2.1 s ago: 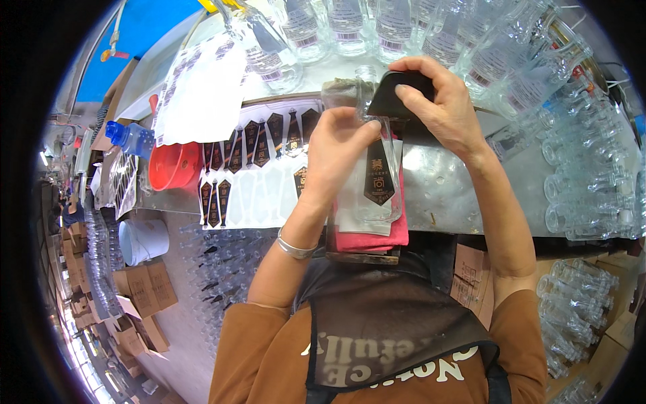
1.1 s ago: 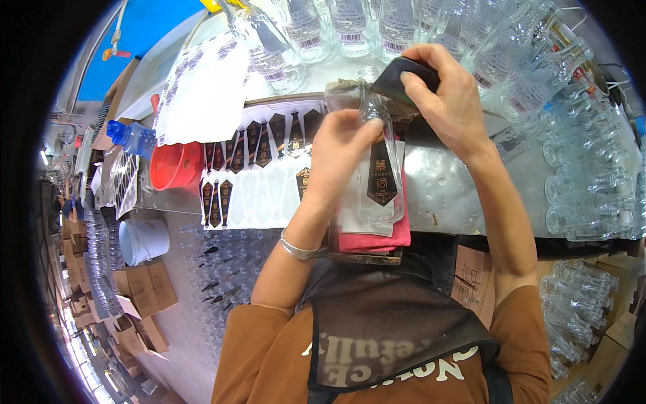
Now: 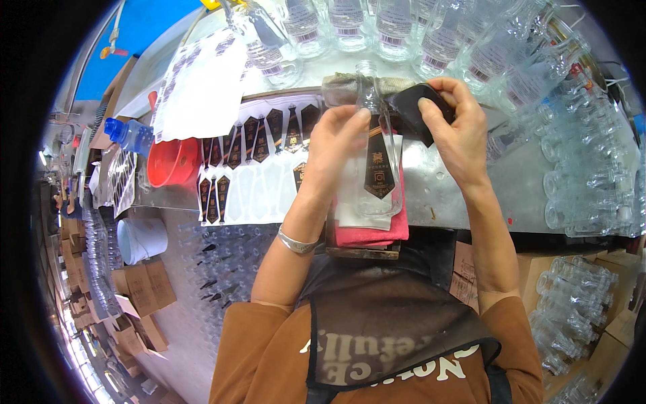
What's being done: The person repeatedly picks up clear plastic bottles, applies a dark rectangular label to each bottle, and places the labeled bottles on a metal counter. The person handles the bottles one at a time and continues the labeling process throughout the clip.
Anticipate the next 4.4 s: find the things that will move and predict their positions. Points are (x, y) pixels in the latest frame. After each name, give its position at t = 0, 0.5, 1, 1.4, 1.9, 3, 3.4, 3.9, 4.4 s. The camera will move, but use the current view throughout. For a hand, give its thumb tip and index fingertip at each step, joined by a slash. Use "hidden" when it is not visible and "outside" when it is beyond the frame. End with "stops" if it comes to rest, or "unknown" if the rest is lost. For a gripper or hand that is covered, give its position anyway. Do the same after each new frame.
black scraper card: (418, 109) (385, 133) (384, 145) (383, 153) (406, 157) (396, 98) (415, 95) (415, 162) (418, 166)
left hand: (363, 108)/(359, 109) (363, 106)/(361, 109) (364, 108)/(360, 110) (362, 107)/(358, 109) (359, 111)/(357, 112) (383, 198)/(353, 149) (358, 112)/(355, 116) (364, 104)/(359, 113) (370, 142)/(351, 116)
right hand: (422, 104)/(425, 88) (408, 148)/(392, 140) (376, 217)/(369, 212) (392, 166)/(382, 149) (419, 177)/(406, 162) (403, 99)/(393, 74) (430, 82)/(416, 68) (392, 106)/(389, 124) (398, 114)/(393, 144)

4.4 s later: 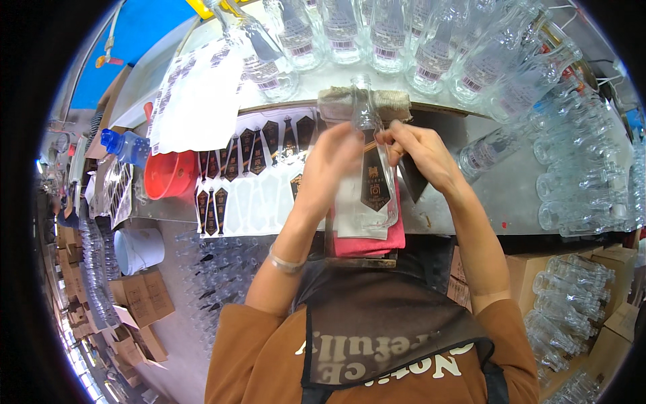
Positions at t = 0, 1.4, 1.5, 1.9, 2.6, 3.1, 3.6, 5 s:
black scraper card: (413, 176) (438, 235) (437, 236) (433, 239) (429, 243) hidden hidden (403, 216)
transparent barcode label: hidden (218, 63) (218, 63) (220, 82) (238, 90) (239, 93) (337, 115) (373, 174)
left hand: (366, 154)/(347, 128) (244, 74)/(228, 67) (247, 83)/(232, 73) (246, 106)/(227, 88) (241, 99)/(236, 91) (232, 103)/(232, 104) (327, 144)/(328, 131) (369, 184)/(366, 145)
right hand: (392, 126)/(388, 155) (426, 194)/(427, 181) (425, 194)/(426, 182) (421, 202)/(421, 187) (414, 209)/(416, 195) (414, 213)/(416, 198) (414, 207)/(413, 193) (378, 177)/(380, 156)

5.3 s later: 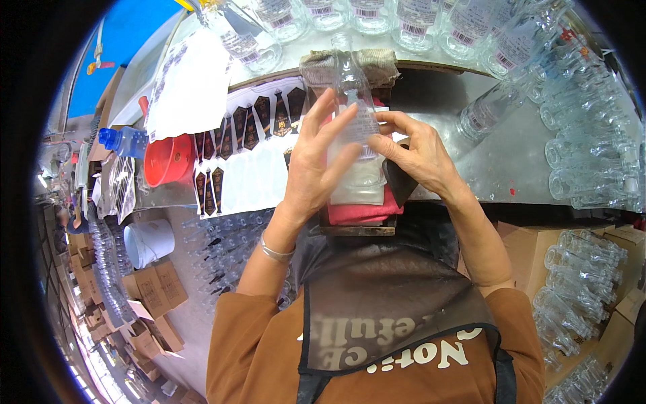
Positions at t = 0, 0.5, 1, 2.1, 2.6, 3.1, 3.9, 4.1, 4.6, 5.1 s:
black scraper card: (400, 180) (386, 114) (334, 118) (385, 86) (395, 74) (408, 90) (534, 85) (515, 63) (519, 9) (533, 4)
clear bottle: (356, 125) (358, 124) (361, 130) (356, 123) (360, 121) (370, 117) (538, 104) (523, 81) (528, 56) (528, 56)
clear bottle: hidden hidden hidden hidden hidden hidden (516, 22) (516, 22) (505, 6) (497, 24)
left hand: (360, 147)/(354, 106) (356, 149)/(350, 105) (374, 184)/(313, 114) (363, 189)/(318, 122) (365, 186)/(320, 122) (358, 118)/(332, 91) (398, 175)/(401, 124) (397, 171)/(402, 127) (397, 168)/(400, 131) (384, 173)/(386, 137)
right hand: (370, 140)/(373, 120) (396, 107)/(388, 81) (350, 102)/(340, 92) (382, 102)/(374, 84) (376, 100)/(369, 86) (401, 56)/(387, 52) (541, 48)/(547, 49) (514, 25)/(522, 27) outside outside

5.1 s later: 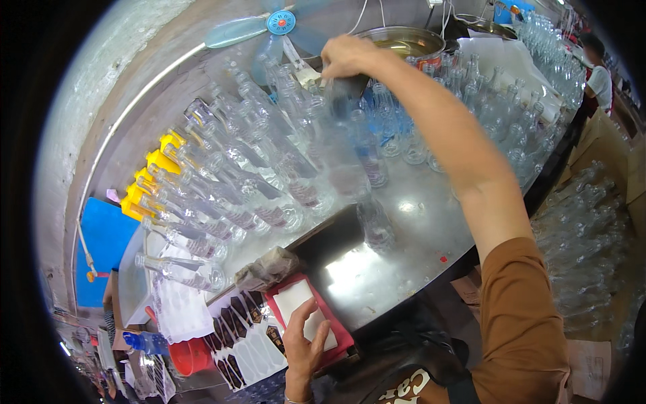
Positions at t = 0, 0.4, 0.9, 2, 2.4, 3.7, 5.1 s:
black scraper card: (349, 87) (444, 14) (308, 275) (360, 330) (362, 339) (383, 327) (382, 314)
clear bottle: (338, 141) (373, 54) (284, 305) (294, 303) stops
black tie-shaped label: (231, 369) (231, 369) (231, 369) (231, 369) (231, 369) (255, 374) (241, 334)
left hand: (328, 322)/(314, 300) (334, 331)/(319, 308) (295, 320)/(276, 292) (309, 333)/(282, 313) (313, 330)/(282, 312) (284, 371)/(267, 363) (248, 342)/(249, 338)
right hand: (330, 76)/(330, 65) outside (258, 256)/(269, 253) (318, 308)/(312, 295) (319, 314)/(313, 292) (349, 288)/(342, 283) (354, 282)/(348, 280)

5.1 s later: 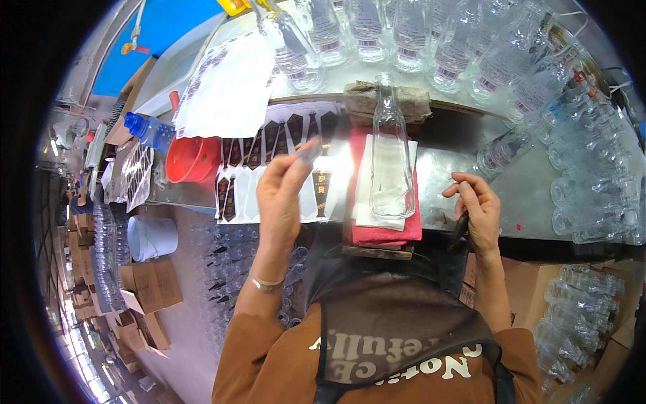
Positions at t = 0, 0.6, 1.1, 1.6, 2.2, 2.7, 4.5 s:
black scraper card: (459, 232) (440, 197) (421, 175) (419, 176) (435, 235) (427, 234) (409, 131)
black tie-shaped label: (309, 150) (399, 168) (395, 160) (400, 158) (401, 166) stops
left hand: (304, 167)/(307, 163) (389, 213)/(389, 201) (396, 184)/(396, 141) (392, 169)/(386, 126) (390, 202)/(367, 145) (381, 183)/(370, 149) (398, 203)/(366, 152)
right hand: (462, 184)/(452, 177) (425, 146)/(417, 139) (397, 119)/(401, 125) (397, 121)/(396, 125) (408, 189)/(411, 154) (404, 183)/(406, 162) (404, 132)/(396, 117)

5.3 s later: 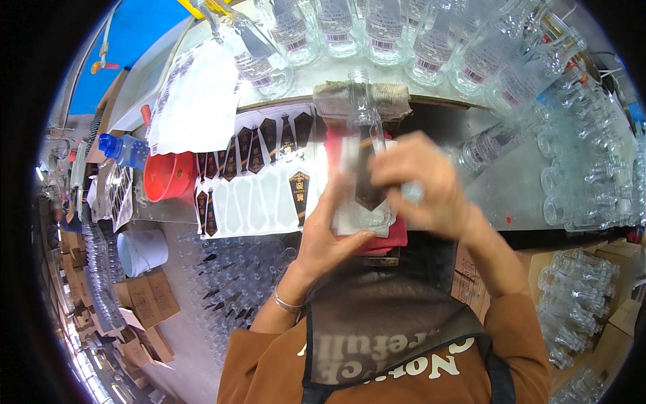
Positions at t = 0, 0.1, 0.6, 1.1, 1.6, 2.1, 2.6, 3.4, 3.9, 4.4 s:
black scraper card: (389, 182) (384, 210) (425, 156) (406, 172) (407, 171) (423, 162) (400, 122) (374, 197) (381, 159) (419, 253)
left hand: (369, 234)/(339, 170) (368, 235)/(337, 170) (358, 113)/(359, 134) (345, 118)/(365, 131) (350, 118)/(374, 131) (356, 109)/(367, 127) (358, 124)/(365, 129) (324, 123)/(351, 124) (324, 136)/(338, 130) (361, 220)/(334, 155)
right hand: (389, 175)/(380, 162) (383, 195)/(372, 181) (421, 110)/(403, 123) (370, 112)/(382, 141) (364, 112)/(380, 142) (415, 108)/(395, 126) (403, 117)/(402, 96) (379, 177)/(361, 171) (377, 158)/(363, 148) (410, 241)/(394, 233)

